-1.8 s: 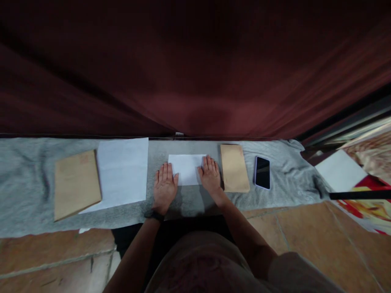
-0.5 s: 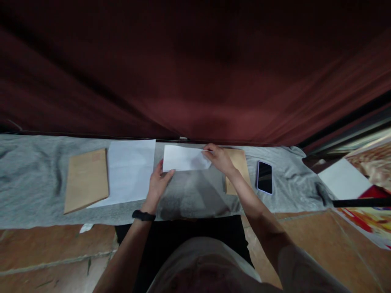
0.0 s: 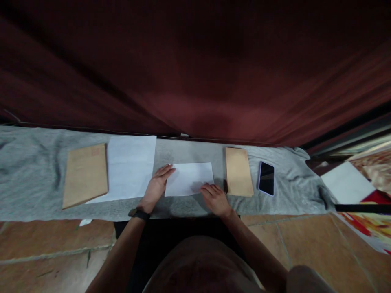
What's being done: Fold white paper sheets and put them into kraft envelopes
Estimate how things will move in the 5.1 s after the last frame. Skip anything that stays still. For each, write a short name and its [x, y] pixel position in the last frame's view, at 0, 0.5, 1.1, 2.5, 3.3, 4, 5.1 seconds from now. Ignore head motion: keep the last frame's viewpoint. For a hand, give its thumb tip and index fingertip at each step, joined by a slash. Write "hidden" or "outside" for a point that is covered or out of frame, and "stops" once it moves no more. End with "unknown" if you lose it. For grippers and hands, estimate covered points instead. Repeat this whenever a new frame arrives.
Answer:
left hand: [165, 178]/[175, 171] [190, 177]/[192, 165] [181, 177]/[179, 165] [184, 182]/[181, 170] [185, 177]/[179, 165] [186, 182]/[183, 169] [183, 192]/[177, 177]
right hand: [204, 194]/[198, 193] [189, 176]/[188, 166] [195, 176]/[198, 164] [201, 179]/[206, 167] [198, 177]/[203, 166] [202, 177]/[207, 166] [191, 180]/[197, 168]

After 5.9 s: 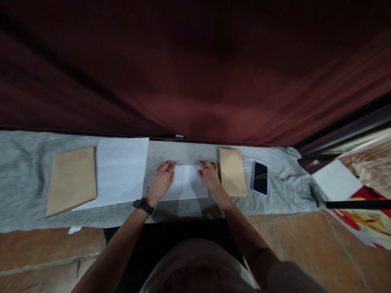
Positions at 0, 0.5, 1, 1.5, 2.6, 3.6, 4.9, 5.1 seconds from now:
folded white paper sheet: [185, 182] [186, 176] [192, 170] [188, 185] [188, 179] stops
left hand: [172, 173]/[175, 164] [167, 165]/[170, 164] [167, 164]/[170, 160] [173, 177]/[175, 170] [193, 181]/[194, 168] [193, 188]/[190, 174] [179, 196]/[177, 181] [194, 182]/[193, 168]
right hand: [200, 171]/[199, 163] [204, 161]/[205, 163] [189, 191]/[186, 193] [171, 212]/[169, 208] [194, 174]/[190, 167] [194, 169]/[197, 158] [197, 187]/[200, 174] [198, 187]/[200, 174]

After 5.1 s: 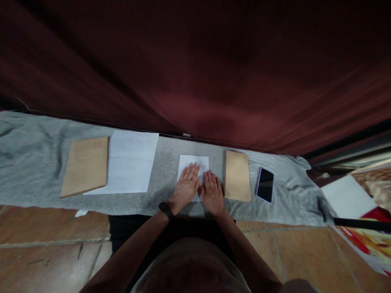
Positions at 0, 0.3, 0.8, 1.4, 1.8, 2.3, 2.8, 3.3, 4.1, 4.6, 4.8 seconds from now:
folded white paper sheet: [193, 177] [193, 177] [193, 177] [193, 177] [193, 178] [190, 181] [189, 185] [189, 184] [190, 183] [191, 183] [194, 180]
left hand: [198, 181]/[198, 167] [199, 171]/[196, 159] [183, 181]/[183, 169] [168, 193]/[184, 191] [167, 193]/[183, 192] [169, 196]/[179, 191] [166, 201]/[181, 195] [167, 196]/[181, 190] [188, 175]/[189, 163] [169, 192]/[177, 185] [177, 188]/[178, 187]
right hand: [202, 187]/[205, 174] [200, 186]/[205, 174] [201, 186]/[205, 174] [206, 186]/[204, 176] [206, 186]/[203, 176] [211, 192]/[203, 183] [210, 205]/[196, 193] [209, 204]/[197, 191] [203, 207]/[198, 190] [208, 203]/[198, 190] [212, 192]/[205, 186]

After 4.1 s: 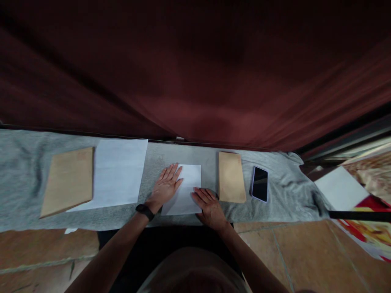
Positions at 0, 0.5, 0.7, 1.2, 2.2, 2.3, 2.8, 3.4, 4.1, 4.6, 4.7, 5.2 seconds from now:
folded white paper sheet: [184, 189] [184, 189] [187, 186] [185, 181] [187, 183] [187, 183] [186, 183] [186, 183] [186, 183] [187, 178] [187, 171] [187, 185]
left hand: [181, 181]/[182, 168] [161, 201]/[170, 192] [168, 196]/[171, 195] [170, 180]/[170, 182] [172, 181]/[171, 177] [174, 179]/[174, 174] [184, 176]/[184, 164] [176, 186]/[175, 173] [176, 171]/[173, 168] [178, 163]/[175, 166] [175, 159]/[173, 161] [165, 200]/[175, 198]
right hand: [198, 213]/[192, 195] [203, 208]/[192, 196] [205, 197]/[198, 192] [202, 168]/[199, 165] [193, 176]/[195, 164] [193, 176]/[195, 165] [189, 176]/[191, 165] [193, 179]/[197, 168] [197, 180]/[202, 169] unknown

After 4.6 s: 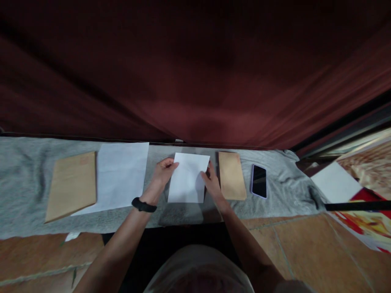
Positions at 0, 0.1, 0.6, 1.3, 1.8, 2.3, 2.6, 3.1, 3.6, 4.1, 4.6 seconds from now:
folded white paper sheet: [189, 177] [189, 171] [189, 184] [189, 185] [189, 182] [189, 180] stops
left hand: [180, 164]/[177, 167] [177, 159]/[176, 162] [168, 200]/[178, 197] [173, 203]/[174, 202] [174, 185]/[174, 187] [173, 183]/[174, 189] [173, 179]/[173, 183] [174, 176]/[175, 182] [174, 178]/[173, 181] stops

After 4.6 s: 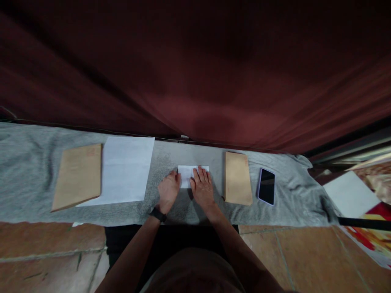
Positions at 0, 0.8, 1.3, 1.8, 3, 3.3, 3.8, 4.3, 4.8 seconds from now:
left hand: [178, 176]/[176, 177] [179, 176]/[175, 177] [190, 178]/[190, 168] [189, 181]/[183, 168] [181, 178]/[183, 179] [178, 173]/[177, 173] [179, 173]/[179, 165] [177, 182]/[180, 173] [195, 180]/[195, 170]
right hand: [192, 181]/[194, 170] [189, 181]/[198, 170] [193, 182]/[197, 170] [198, 181]/[202, 170] [204, 180]/[200, 178] [205, 173]/[204, 176] [188, 182]/[190, 172] [189, 184]/[192, 172] [196, 186]/[195, 174]

